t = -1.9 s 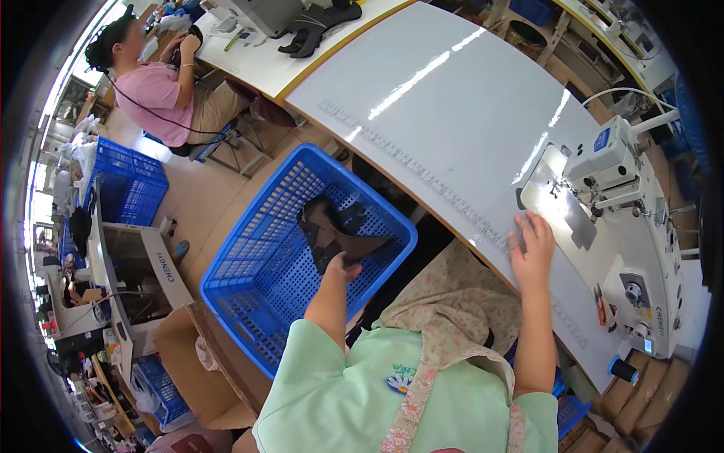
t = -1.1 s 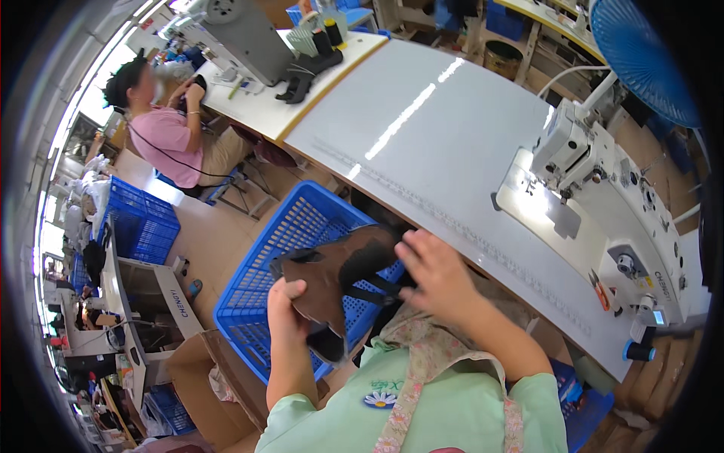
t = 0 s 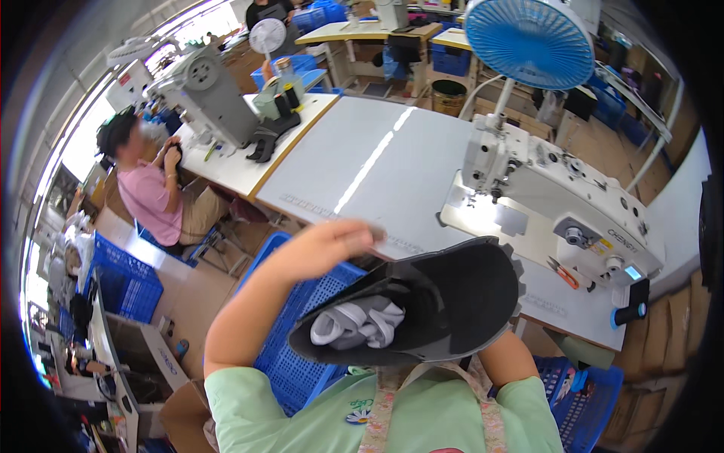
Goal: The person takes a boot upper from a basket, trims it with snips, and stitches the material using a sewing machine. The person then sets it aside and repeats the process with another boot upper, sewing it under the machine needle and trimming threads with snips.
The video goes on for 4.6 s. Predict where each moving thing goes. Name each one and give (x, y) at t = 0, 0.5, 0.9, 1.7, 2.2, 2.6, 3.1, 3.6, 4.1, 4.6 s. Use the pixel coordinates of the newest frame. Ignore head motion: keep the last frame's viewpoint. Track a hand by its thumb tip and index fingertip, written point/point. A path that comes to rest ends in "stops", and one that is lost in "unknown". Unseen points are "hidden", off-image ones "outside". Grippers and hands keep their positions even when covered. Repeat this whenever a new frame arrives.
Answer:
brown and black boot upper: (407, 306) (429, 313) (437, 314) (434, 304) (436, 304) (440, 310) (461, 323) (463, 340) (460, 343) hidden
orange thread snips: (563, 273) (563, 273) (563, 273) (563, 273) (563, 273) (558, 268) (557, 266) (529, 314) (522, 318) (519, 320)
left hand: (373, 238)/(380, 241) (412, 253)/(422, 256) (361, 295)/(376, 270) (382, 290)/(392, 274) (380, 286)/(397, 273) (388, 283)/(401, 268) (406, 297)/(419, 272) (415, 319)/(423, 280) (412, 325)/(423, 284) unknown
right hand: (432, 252)/(419, 238) (418, 336)/(408, 323) (426, 349)/(417, 339) (426, 338)/(430, 306) (427, 337)/(426, 317) (557, 282)/(560, 269) (553, 277)/(553, 268) (516, 327)/(516, 308) (506, 330)/(510, 310) (504, 332)/(509, 310)

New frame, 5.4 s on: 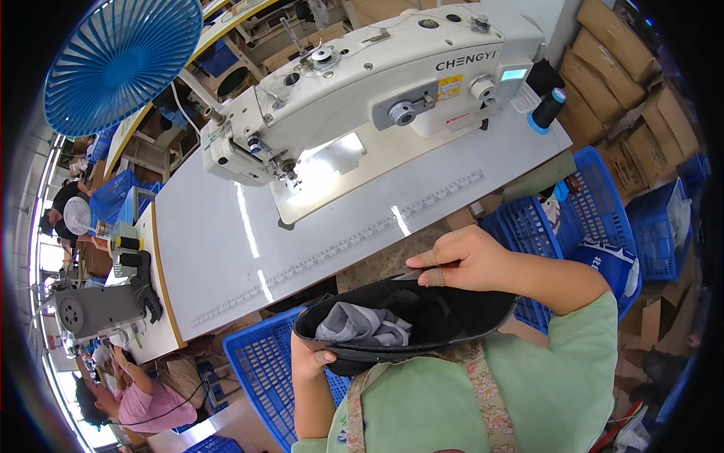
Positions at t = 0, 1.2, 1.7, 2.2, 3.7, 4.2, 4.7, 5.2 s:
brown and black boot upper: hidden (423, 317) (438, 310) (432, 299) (344, 270) (337, 269) (320, 257) (319, 255)
orange thread snips: (421, 271) (467, 266) (480, 269) (513, 242) (460, 151) stops
right hand: (424, 287)/(410, 264) (457, 280)/(453, 260) (469, 280)/(467, 264) (514, 247)/(521, 238) (361, 237)/(327, 225) (359, 237)/(327, 228) (335, 217)/(309, 204) (347, 219)/(321, 213)

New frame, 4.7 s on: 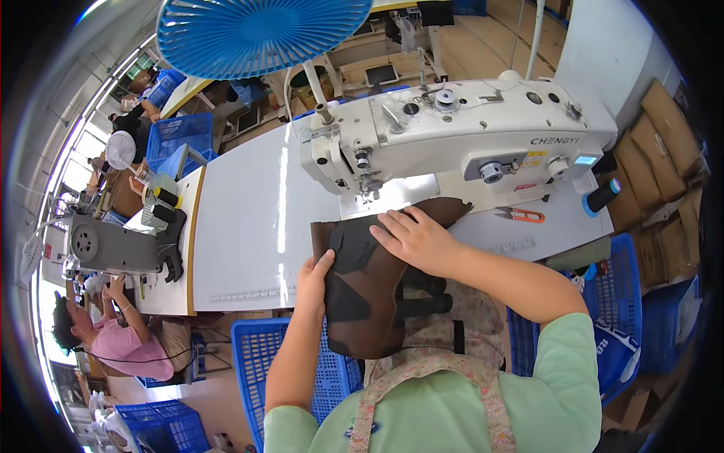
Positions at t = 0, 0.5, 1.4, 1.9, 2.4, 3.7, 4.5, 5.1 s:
left hand: (331, 251)/(337, 253) (337, 242)/(330, 250) (377, 278)/(373, 236) (378, 271)/(370, 234) (374, 260)/(369, 224) (379, 246)/(365, 223) (375, 251)/(368, 221) (380, 247)/(360, 225)
right hand: (397, 244)/(378, 226) (405, 248)/(382, 236) (397, 252)/(383, 238) (399, 246)/(387, 232) (404, 236)/(383, 221) (402, 219)/(386, 214) (402, 219)/(389, 214) (401, 218)/(381, 211)

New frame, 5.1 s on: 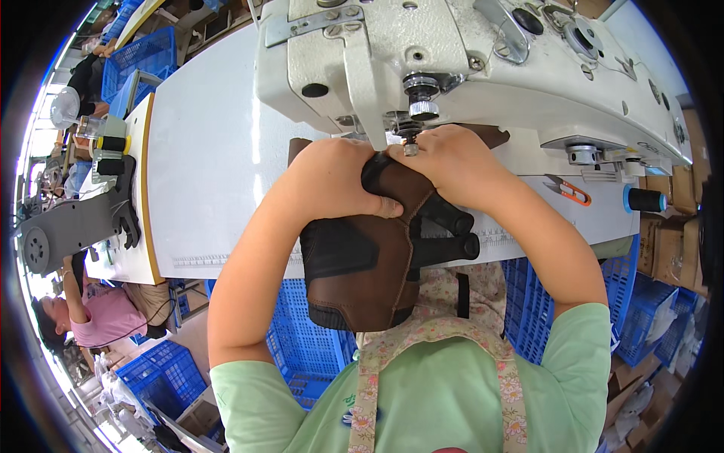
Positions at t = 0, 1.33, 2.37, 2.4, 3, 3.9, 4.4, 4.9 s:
brown and black boot upper: (371, 240) (371, 227) (368, 224) (368, 224) (366, 225) (256, 278) (187, 69) hidden
left hand: (395, 210)/(363, 169) (384, 190)/(347, 164) (385, 189)/(362, 149) (385, 190)/(359, 148) (380, 191)/(354, 158) (209, 309)/(193, 262) (151, 86)/(167, 74) outside
right hand: (424, 165)/(396, 152) (429, 154)/(406, 148) (429, 154)/(408, 149) (430, 156)/(409, 151) (419, 165)/(399, 156) (416, 263)/(392, 234) (461, 220)/(463, 193) (458, 226)/(459, 197)

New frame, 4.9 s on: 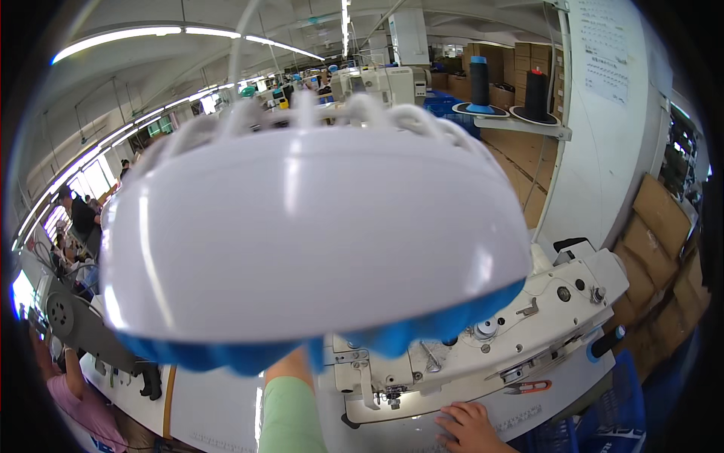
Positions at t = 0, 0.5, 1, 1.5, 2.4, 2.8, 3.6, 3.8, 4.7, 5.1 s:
left hand: (301, 226)/(304, 226) (318, 233)/(321, 235) (318, 258)/(323, 260) (273, 349)/(278, 342) outside (363, 377)/(362, 374) (367, 381)/(364, 380) (374, 379)/(372, 378) (372, 377)/(372, 374) (375, 396)/(372, 394)
right hand: (442, 438)/(441, 419) (442, 438)/(443, 421) (439, 437)/(438, 420) (441, 436)/(440, 419) (442, 429)/(442, 413) (441, 429)/(441, 414) (348, 439)/(359, 396) (323, 412)/(360, 373) (396, 395)/(389, 385) (386, 398)/(376, 388)

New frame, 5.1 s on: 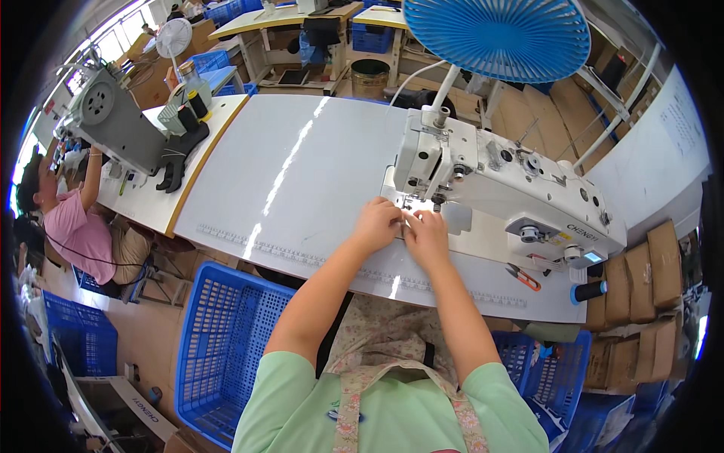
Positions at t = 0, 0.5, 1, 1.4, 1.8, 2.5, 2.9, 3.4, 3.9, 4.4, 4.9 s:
left hand: (398, 222)/(397, 219) (394, 190)/(391, 187) (356, 192)/(360, 185) (367, 244)/(372, 234) (374, 258)/(374, 246) (381, 262)/(382, 253) (377, 262)/(377, 253) (376, 262)/(374, 246) (376, 263)/(374, 247) (396, 272)/(396, 253) (402, 271)/(401, 252)
right hand: (408, 228)/(404, 213) (405, 228)/(406, 212) (412, 223)/(413, 222) (412, 298)/(417, 293) (434, 278)/(436, 275) (441, 265)/(444, 256) (434, 266)/(436, 257) (440, 272)/(442, 259) (458, 271)/(468, 264) (460, 266)/(469, 274) (459, 266)/(469, 268)

